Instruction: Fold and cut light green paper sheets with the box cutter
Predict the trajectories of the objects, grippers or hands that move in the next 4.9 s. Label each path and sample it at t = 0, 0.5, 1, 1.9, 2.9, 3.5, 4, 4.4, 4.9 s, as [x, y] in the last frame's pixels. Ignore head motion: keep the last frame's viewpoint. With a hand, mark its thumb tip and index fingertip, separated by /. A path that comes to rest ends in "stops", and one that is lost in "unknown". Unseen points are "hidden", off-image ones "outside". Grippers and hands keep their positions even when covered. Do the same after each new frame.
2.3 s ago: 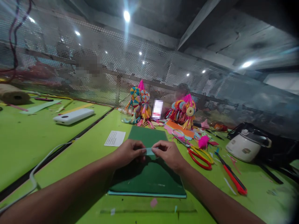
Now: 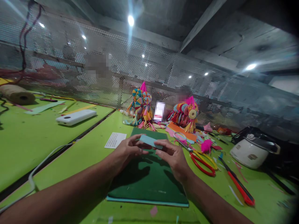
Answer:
small light blue paper piece: [150, 142] [145, 142] [146, 145] [200, 138] [178, 153] [173, 145] stops
left hand: [146, 151]/[149, 136] [145, 140]/[143, 144] unknown
right hand: [156, 152]/[153, 145] [150, 158]/[146, 152] [152, 151]/[151, 151] [203, 143]/[200, 142] [183, 155]/[182, 154] [174, 145]/[172, 144] [179, 139]/[180, 146] [177, 141]/[177, 148] [169, 185]/[162, 165]

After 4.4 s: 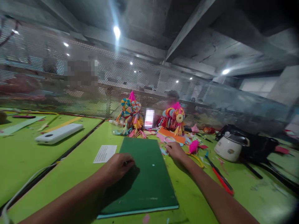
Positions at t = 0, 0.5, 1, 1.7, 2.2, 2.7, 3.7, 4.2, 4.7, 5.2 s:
colored paper stack with dark green top sheet: [140, 174] [140, 174] [142, 173] [140, 175] [143, 173] [141, 176] [140, 168] stops
left hand: [135, 163]/[134, 167] [137, 173]/[138, 168] [137, 190]/[141, 176] [138, 206]/[135, 195] [143, 198]/[141, 196] [145, 186]/[140, 190] [148, 187]/[142, 186] [147, 183]/[137, 186] [147, 179]/[137, 182] [146, 178]/[138, 181]
right hand: [168, 147]/[168, 153] [160, 192]/[153, 172] [159, 199]/[156, 200] [156, 189]/[167, 193] [156, 187]/[168, 191] [172, 184]/[171, 188] [163, 170]/[167, 170] [168, 161]/[175, 164] [160, 174]/[161, 165] [164, 177]/[155, 170]

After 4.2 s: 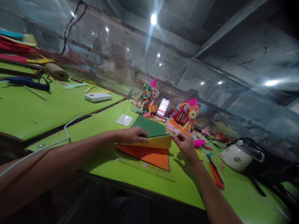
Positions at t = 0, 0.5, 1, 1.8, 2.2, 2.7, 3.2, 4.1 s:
left hand: [150, 142]/[142, 143] [151, 139]/[143, 141] [150, 139]/[143, 140] [150, 138]/[142, 140] [150, 140]/[144, 141] [151, 143]/[145, 144] [152, 140]/[145, 140] [155, 144]/[151, 145]
right hand: [170, 136]/[175, 142] [161, 143]/[163, 139] [163, 146]/[157, 139] [162, 145]/[163, 134] [162, 147]/[160, 136] [162, 148]/[160, 137] [165, 147]/[164, 133] [167, 147]/[161, 146]

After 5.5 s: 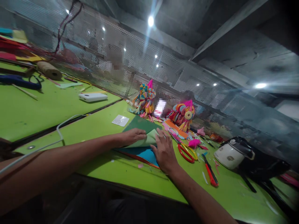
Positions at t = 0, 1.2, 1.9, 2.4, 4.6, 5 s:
colored paper stack with dark green top sheet: [142, 128] [140, 127] [145, 132] [145, 135] [149, 146] [153, 146]
light green paper sheet: [146, 141] [149, 146] [151, 157] [155, 159] [149, 119] [153, 124]
right hand: [152, 145]/[154, 135] [159, 150]/[155, 149] [162, 162]/[156, 162] [161, 159]/[154, 160] [158, 124]/[154, 126] [163, 134]/[159, 132]

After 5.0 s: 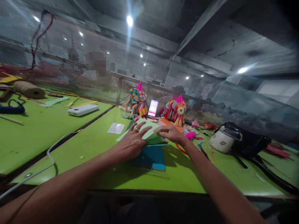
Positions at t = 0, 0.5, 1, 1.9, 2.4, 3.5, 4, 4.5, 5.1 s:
colored paper stack with dark green top sheet: [150, 147] [146, 149] [141, 154] [142, 156] [146, 158] [153, 145] [154, 147] [155, 160] [120, 158]
light green paper sheet: hidden [153, 136] [146, 137] [142, 143] [141, 148] [148, 160] [176, 179] [152, 151] [138, 134]
left hand: [143, 144]/[143, 147] [143, 142]/[137, 145] [146, 141]/[138, 145] [146, 136]/[139, 144] [146, 140]/[140, 144] [139, 149]/[146, 147] [139, 152]/[148, 148] [146, 161]/[146, 159] [149, 167]/[147, 166]
right hand: [158, 135]/[154, 133] [166, 138]/[166, 143] [151, 144]/[152, 131] [154, 145]/[146, 140] [154, 153]/[152, 136] [156, 162]/[150, 163] [222, 170]/[215, 163] unknown

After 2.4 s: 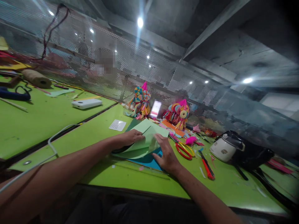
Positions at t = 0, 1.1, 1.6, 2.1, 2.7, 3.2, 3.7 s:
colored paper stack with dark green top sheet: [145, 159] [153, 146] [154, 148] [154, 162] [119, 156] [132, 129] [132, 129]
light green paper sheet: [142, 147] [149, 161] [178, 183] [154, 152] [141, 133] [147, 136] [149, 140]
left hand: [147, 140]/[141, 143] [139, 149]/[146, 147] [140, 151]/[148, 149] [146, 161]/[145, 159] [148, 168]/[146, 167] [144, 158]/[152, 153] [144, 170]/[145, 169]
right hand: [154, 154]/[154, 136] [156, 164]/[150, 164] [229, 179]/[220, 171] unknown

